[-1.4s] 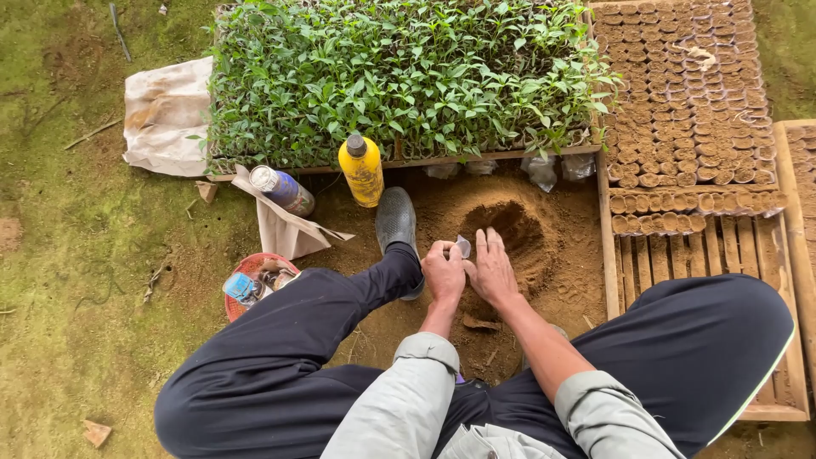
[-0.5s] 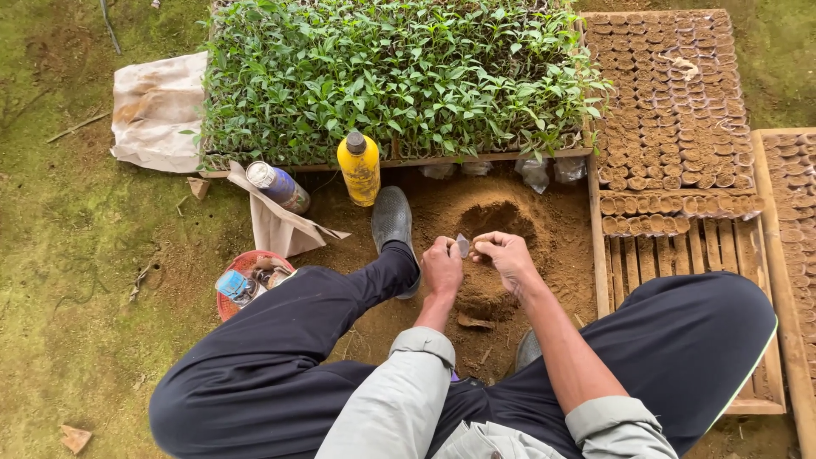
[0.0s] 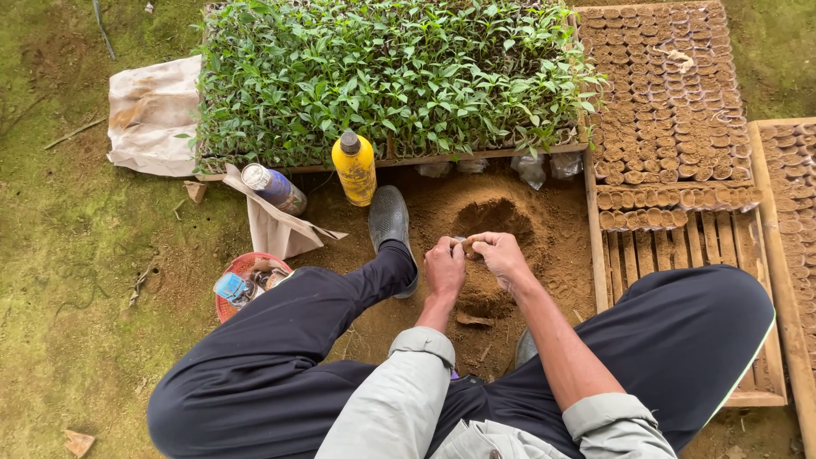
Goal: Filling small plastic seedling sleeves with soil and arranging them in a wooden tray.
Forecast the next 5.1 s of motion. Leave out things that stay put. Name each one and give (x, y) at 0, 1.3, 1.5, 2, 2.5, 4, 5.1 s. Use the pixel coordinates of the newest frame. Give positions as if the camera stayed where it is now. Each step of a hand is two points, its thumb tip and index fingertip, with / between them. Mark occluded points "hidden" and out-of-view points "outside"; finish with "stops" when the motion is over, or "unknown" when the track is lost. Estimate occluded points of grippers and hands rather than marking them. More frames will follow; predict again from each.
left hand: (461, 247)/(462, 249) (458, 249)/(460, 250) (454, 250)/(465, 256) (451, 244)/(454, 237) (442, 240)/(447, 231) (444, 236)/(447, 227) (448, 238)/(450, 228)
right hand: (472, 245)/(467, 236) (477, 252)/(475, 250) (473, 257)/(470, 253) (468, 260)/(463, 246) (481, 250)/(481, 238) (475, 236)/(470, 228) (475, 247)/(467, 233)

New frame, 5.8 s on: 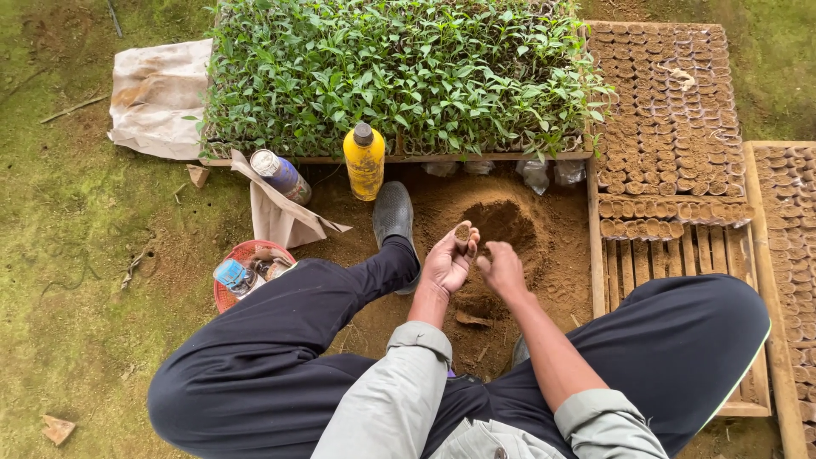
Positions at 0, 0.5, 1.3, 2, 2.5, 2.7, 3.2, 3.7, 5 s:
left hand: (462, 235)/(464, 223) (451, 230)/(458, 221) stops
right hand: (481, 260)/(488, 246) (469, 287)/(474, 281) (478, 232)/(474, 224) (475, 234)/(467, 227) (470, 245)/(459, 236) (478, 241)/(473, 227) (474, 287)/(478, 283) (470, 231)/(472, 221) (478, 256)/(486, 247)

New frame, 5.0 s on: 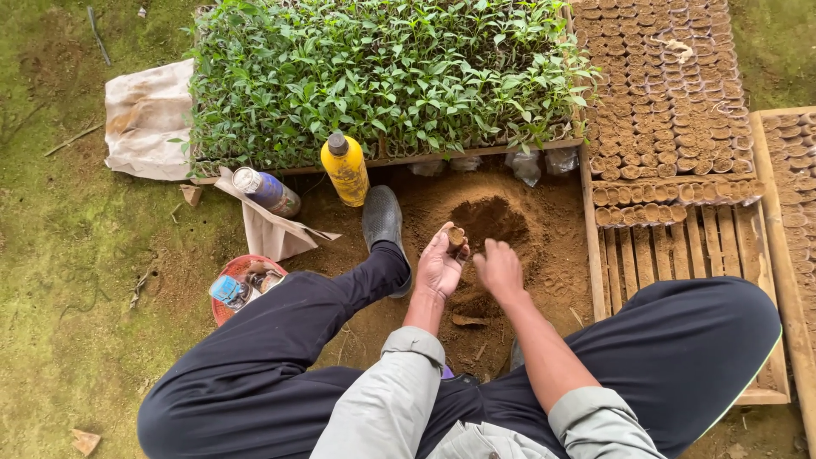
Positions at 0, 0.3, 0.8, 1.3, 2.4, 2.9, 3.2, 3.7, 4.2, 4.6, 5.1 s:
small clear plastic seedling sleeve: (455, 240) (453, 239) (453, 238) (463, 238) (653, 214) (719, 205) (704, 199) (697, 198) (704, 214) stops
left hand: (443, 233)/(449, 223) (441, 232)/(447, 222) (442, 230)/(448, 221) (451, 231)/(456, 220) (649, 214)/(633, 214) (646, 268)/(622, 255) (634, 268)/(615, 256) (632, 270)/(616, 262) (618, 260)/(611, 256) (564, 256)/(568, 261) (514, 263)/(519, 268)
right hand: (478, 257)/(486, 247) (471, 280)/(471, 281) (459, 237)/(460, 227) (461, 235)/(469, 229) (621, 221)/(623, 216) (699, 212)/(701, 210) (680, 207)/(684, 204) (673, 203)/(676, 203) (685, 206)/(690, 206) (579, 196)/(575, 190) (546, 206)/(539, 194)

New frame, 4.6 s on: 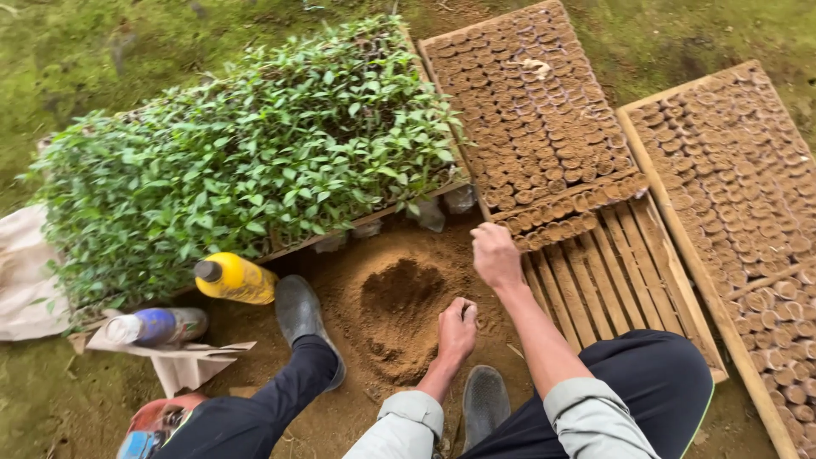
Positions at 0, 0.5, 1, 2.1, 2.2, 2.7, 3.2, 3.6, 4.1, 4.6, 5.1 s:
small clear plastic seedling sleeve: hidden hidden (398, 298) (386, 334) (384, 334) (385, 329) (381, 332) (375, 330) (377, 324) (376, 329) (365, 332)
left hand: (474, 309)/(479, 313) (428, 331)/(434, 334) (382, 307)/(401, 308) (375, 333)/(372, 333) (372, 336)/(371, 331) (378, 332)/(374, 320) (372, 328)/(375, 325) (375, 331)/(373, 329) (381, 329)/(383, 330) (372, 334)/(375, 335) (359, 336)/(360, 336)
right hand: (477, 238)/(472, 232) (452, 251)/(444, 239) (413, 317)/(401, 309) (383, 337)/(386, 333) (379, 338)/(385, 337) (377, 333)/(381, 335) (383, 333)/(384, 336) (378, 337)/(375, 345) (383, 330)/(384, 331) (382, 325)/(388, 320) (384, 365)/(381, 331)

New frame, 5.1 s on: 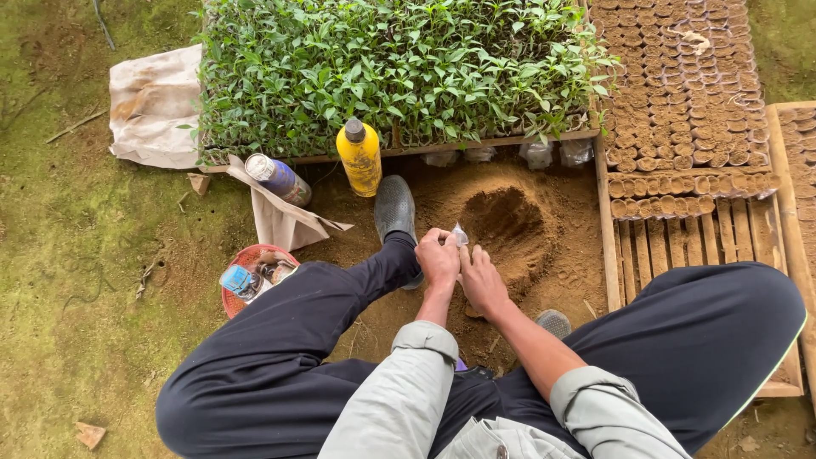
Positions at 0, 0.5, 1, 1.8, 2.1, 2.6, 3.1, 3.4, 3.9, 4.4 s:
left hand: (453, 238)/(453, 239) (453, 240)/(454, 240) (462, 242)/(466, 242) (465, 239)/(468, 238) (467, 241)/(470, 240) (463, 232)/(468, 234) (451, 231)/(454, 226) stops
right hand: (460, 276)/(466, 245) (468, 250)/(470, 241) (473, 235)/(470, 227) (481, 236)/(479, 228) (476, 239)/(477, 235) (472, 239)/(473, 233) (469, 245)/(463, 231) (468, 248)/(464, 246) (463, 261)/(465, 239) (471, 277)/(473, 273)

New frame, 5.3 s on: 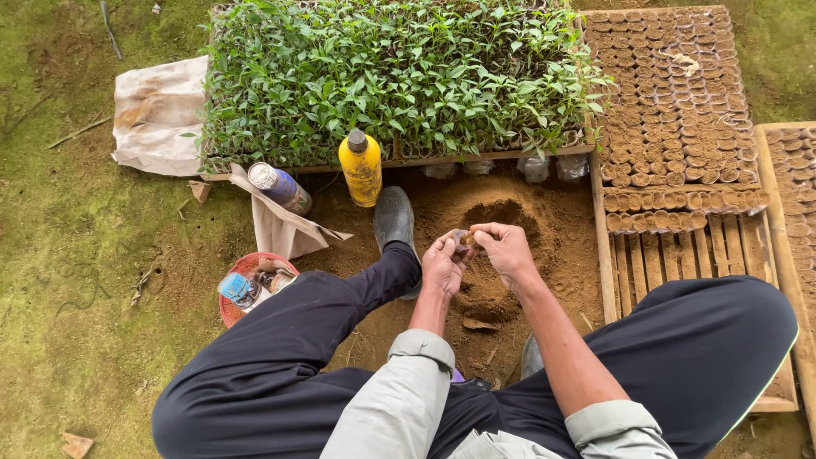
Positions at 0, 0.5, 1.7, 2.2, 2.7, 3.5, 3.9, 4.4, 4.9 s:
right hand: (477, 234)/(472, 225) (478, 234)/(471, 224) (483, 238)/(482, 227) (465, 291)/(485, 264) (480, 270)/(475, 265) (471, 235)/(462, 228) (473, 231)/(476, 222) (480, 236)/(484, 234) (474, 287)/(475, 288)

